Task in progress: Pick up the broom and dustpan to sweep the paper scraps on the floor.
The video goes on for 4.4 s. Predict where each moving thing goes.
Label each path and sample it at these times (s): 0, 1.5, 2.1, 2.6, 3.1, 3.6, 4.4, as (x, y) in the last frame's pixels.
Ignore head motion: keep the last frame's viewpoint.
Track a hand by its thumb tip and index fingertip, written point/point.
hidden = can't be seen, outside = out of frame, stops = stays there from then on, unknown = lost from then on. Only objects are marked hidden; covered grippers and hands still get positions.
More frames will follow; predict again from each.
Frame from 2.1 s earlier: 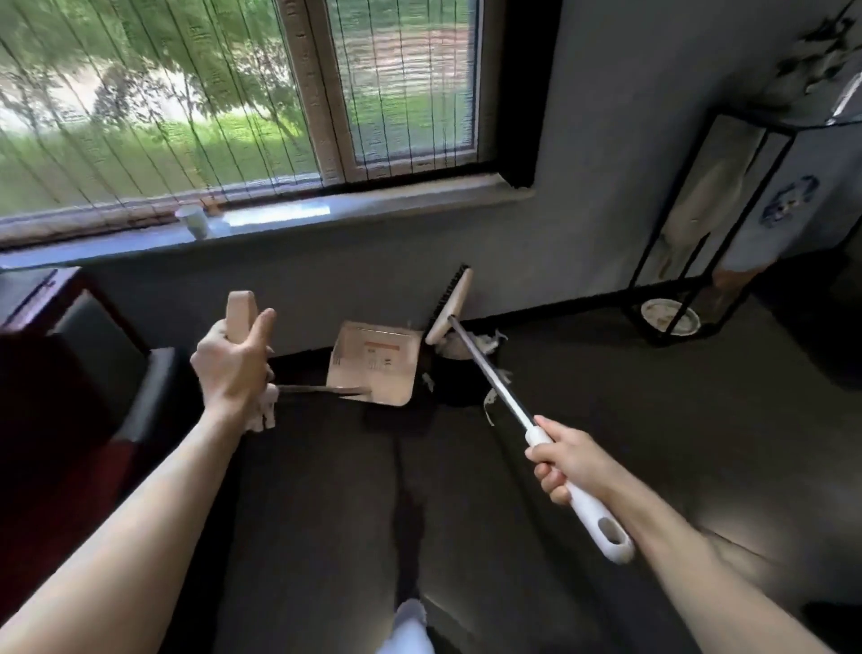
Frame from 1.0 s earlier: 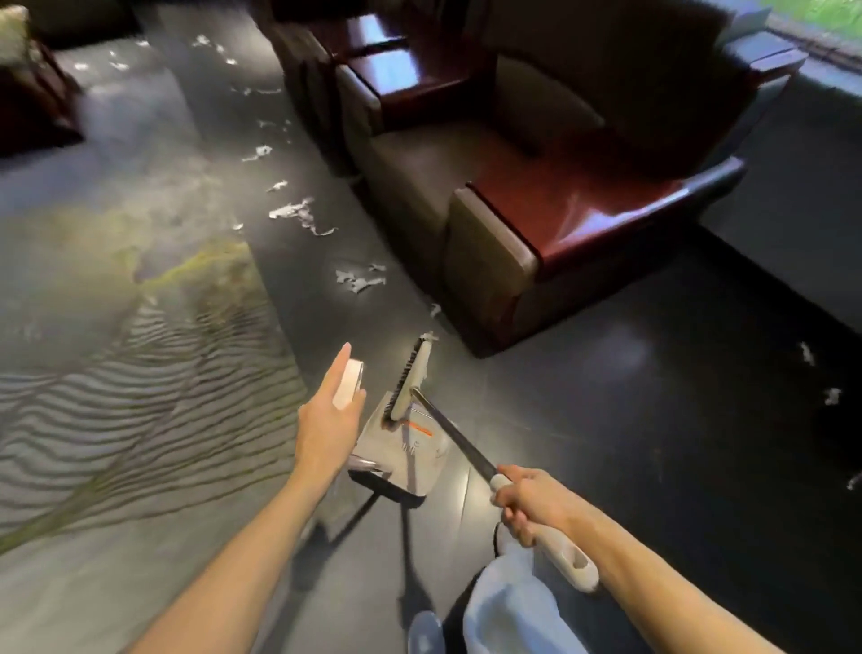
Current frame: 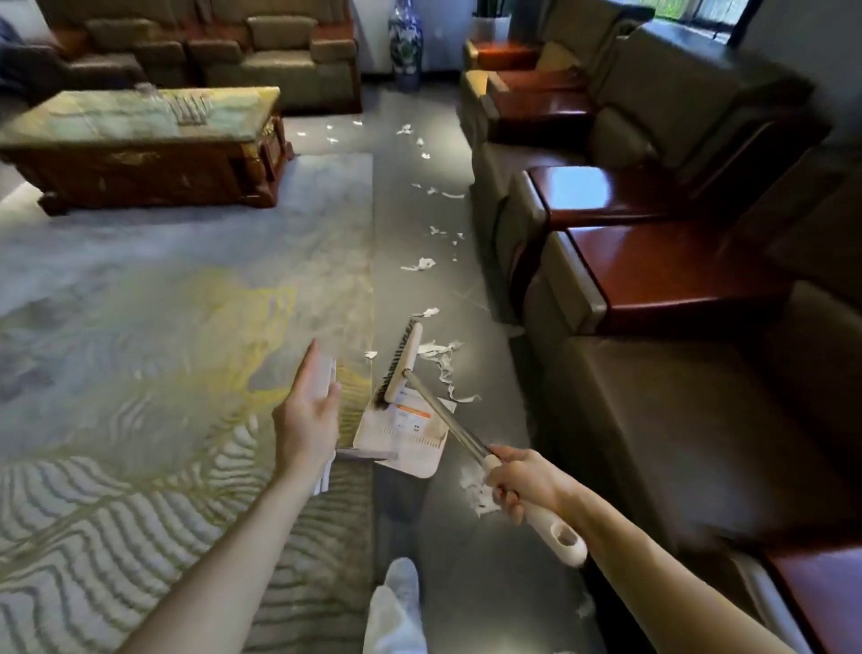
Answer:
broom with white grip: (451, 423) (355, 55) (331, 21) (328, 19) (313, 19) (279, 26) (252, 33)
beige long-handled dustpan: (404, 432) (333, 49) (313, 23) (305, 11) (293, 11) (256, 11) (238, 26)
left hand: (338, 381)/(314, 339) (314, 33)/(307, 16) (299, 7)/outside outside (289, 2)/outside (260, 2)/outside (242, 18)/(247, 13)
right hand: (493, 485)/(481, 471) (363, 63)/(363, 68) (339, 30)/(336, 26) (330, 24)/(331, 24) (312, 26)/(310, 21) (270, 30)/(273, 30) (242, 34)/(244, 35)

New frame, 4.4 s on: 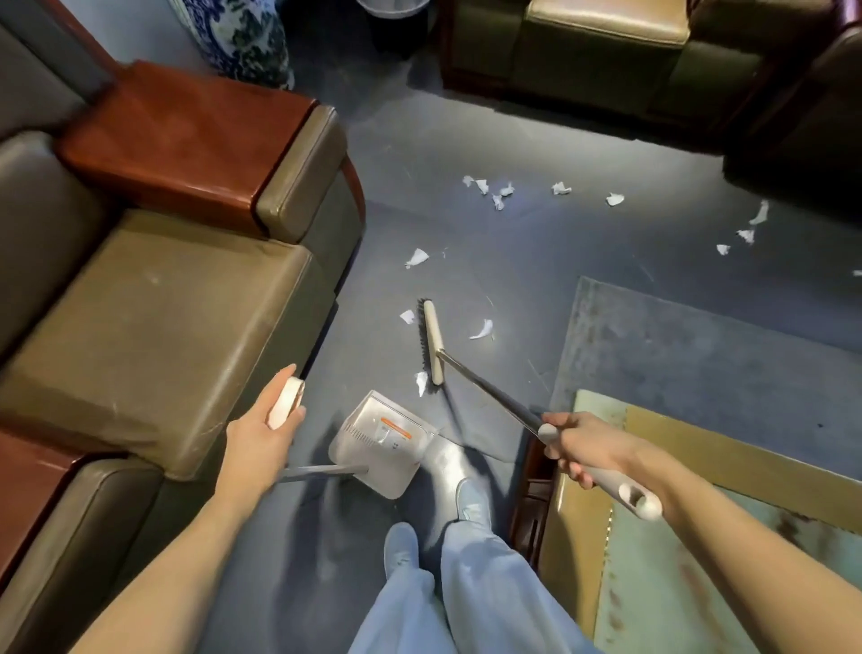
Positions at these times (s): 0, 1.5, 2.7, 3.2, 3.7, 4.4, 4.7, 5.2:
broom with white grip: (492, 391) (475, 275) (446, 235) (463, 166) (483, 127) (540, 60) (499, 36) (593, 29)
beige long-handled dustpan: (384, 444) (410, 310) (363, 232) (394, 170) (435, 108) (470, 11) (481, 0) outside
cluster of white paper scraps: (490, 191) (490, 191) (490, 191) (490, 191) (490, 191) (506, 36) hidden hidden
left hand: (301, 403)/(295, 362) (343, 262)/(329, 231) (321, 185)/(313, 158) (342, 134)/(338, 99) (381, 68)/(382, 31) outside outside outside
right hand: (562, 446)/(534, 436) (523, 327)/(501, 305) (507, 271)/(497, 253) (500, 193)/(487, 184) (546, 150)/(521, 143) (546, 77)/(549, 83) (505, 48)/(499, 61) (599, 39)/(603, 46)

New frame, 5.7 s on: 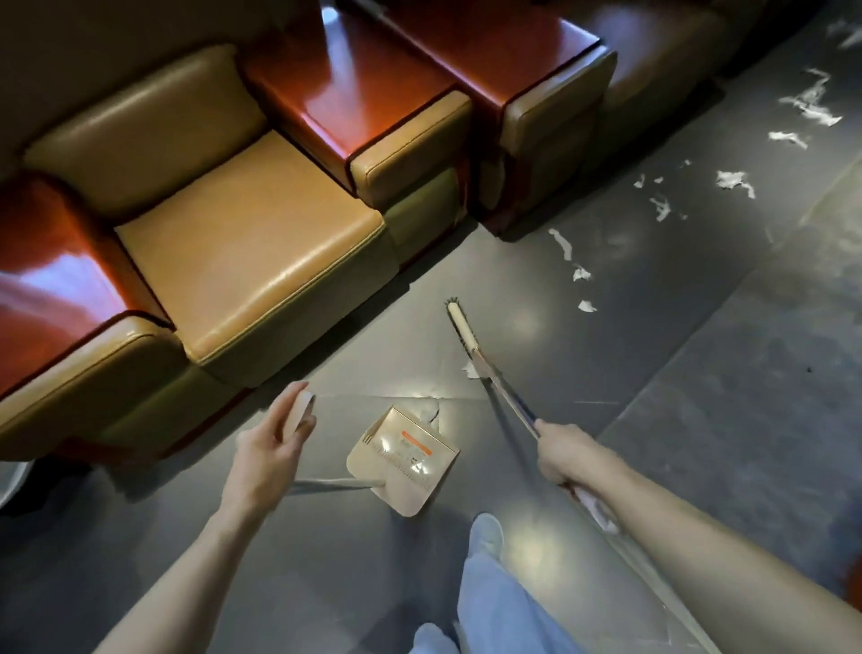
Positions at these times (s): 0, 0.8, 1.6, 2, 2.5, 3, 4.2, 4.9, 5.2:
broom with white grip: (515, 402) (643, 277) (670, 195) (690, 159) (723, 145) (824, 72) (675, 113) (746, 164) (676, 222)
beige long-handled dustpan: (403, 461) (545, 250) (601, 159) (614, 138) (660, 116) (733, 65) (618, 74) (615, 102) (585, 148)
white paper strip: (562, 244) (562, 244) (644, 65) (641, 84) hidden hidden hidden hidden hidden
left hand: (312, 415)/(308, 381) (500, 196)/(501, 170) (583, 104)/(585, 81) (591, 87)/(592, 62) (629, 65)/(630, 42) (708, 16)/outside (600, 32)/(605, 8) (578, 64)/(599, 32) (561, 107)/(580, 89)
right hand: (559, 462)/(547, 431) (702, 340)/(675, 307) (717, 230)/(706, 222) (731, 193)/(704, 184) (784, 171)/(759, 166) (858, 105)/(841, 100) (718, 125)/(708, 132) (757, 198)/(751, 198) (691, 263)/(706, 250)

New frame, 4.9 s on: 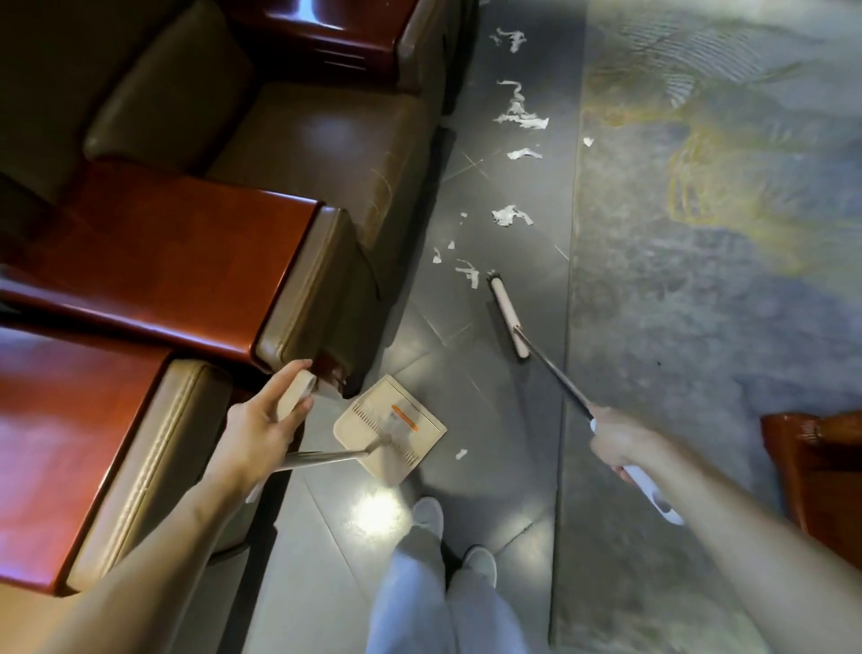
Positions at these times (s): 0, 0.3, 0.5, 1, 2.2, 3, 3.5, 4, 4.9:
broom with white grip: (558, 375) (535, 485) (490, 538) (500, 508) (561, 194) (538, 162) (560, 161) (568, 126) (549, 90)
beige long-handled dustpan: (389, 430) (389, 520) (388, 533) (389, 506) (484, 223) (473, 153) (485, 136) (497, 118) (517, 68)
thin torn paper scrap: (469, 272) (469, 272) (469, 272) (469, 272) (526, 176) (503, 153) (503, 153) hidden hidden
left hand: (310, 395)/(311, 359) (324, 472)/(333, 436) (347, 482)/(350, 438) (351, 439)/(351, 397) (430, 180)/(420, 153) (419, 124)/(419, 96) unknown
right hand: (598, 438)/(584, 409) (591, 580)/(583, 505) (549, 647)/(524, 565) (580, 630)/(552, 537) (617, 235)/(586, 216) (613, 169)/(575, 167) (605, 182)/(583, 179) (654, 135)/(604, 137) (603, 100)/(580, 113)

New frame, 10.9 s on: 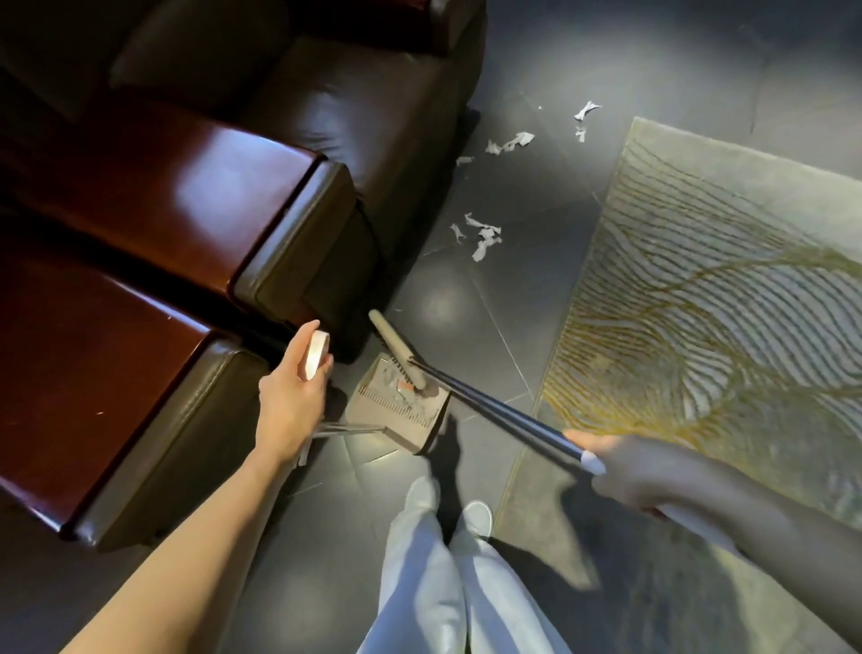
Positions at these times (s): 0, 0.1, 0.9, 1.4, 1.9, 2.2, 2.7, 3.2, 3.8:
broom with white grip: (498, 409) (489, 381) (430, 323) (447, 261) (428, 289) (447, 268) (427, 312) (534, 195) (552, 132)
beige long-handled dustpan: (397, 405) (388, 389) (338, 303) (346, 297) (336, 290) (332, 294) (343, 283) (424, 186) (495, 119)
left hand: (324, 356)/(314, 315) (312, 343)/(301, 305) (281, 251)/(272, 217) (289, 258)/(275, 225) (290, 241)/(278, 209) (297, 244)/(286, 212) (317, 236)/(308, 201) (391, 146)/(386, 114) (443, 76)/(443, 48)
right hand: (598, 471)/(562, 425) (575, 440)/(547, 399) (496, 361)/(474, 350) (503, 296)/(490, 280) (480, 314)/(470, 319) (519, 300)/(495, 287) (486, 345)/(471, 337) (597, 230)/(580, 212) (605, 158)/(588, 152)

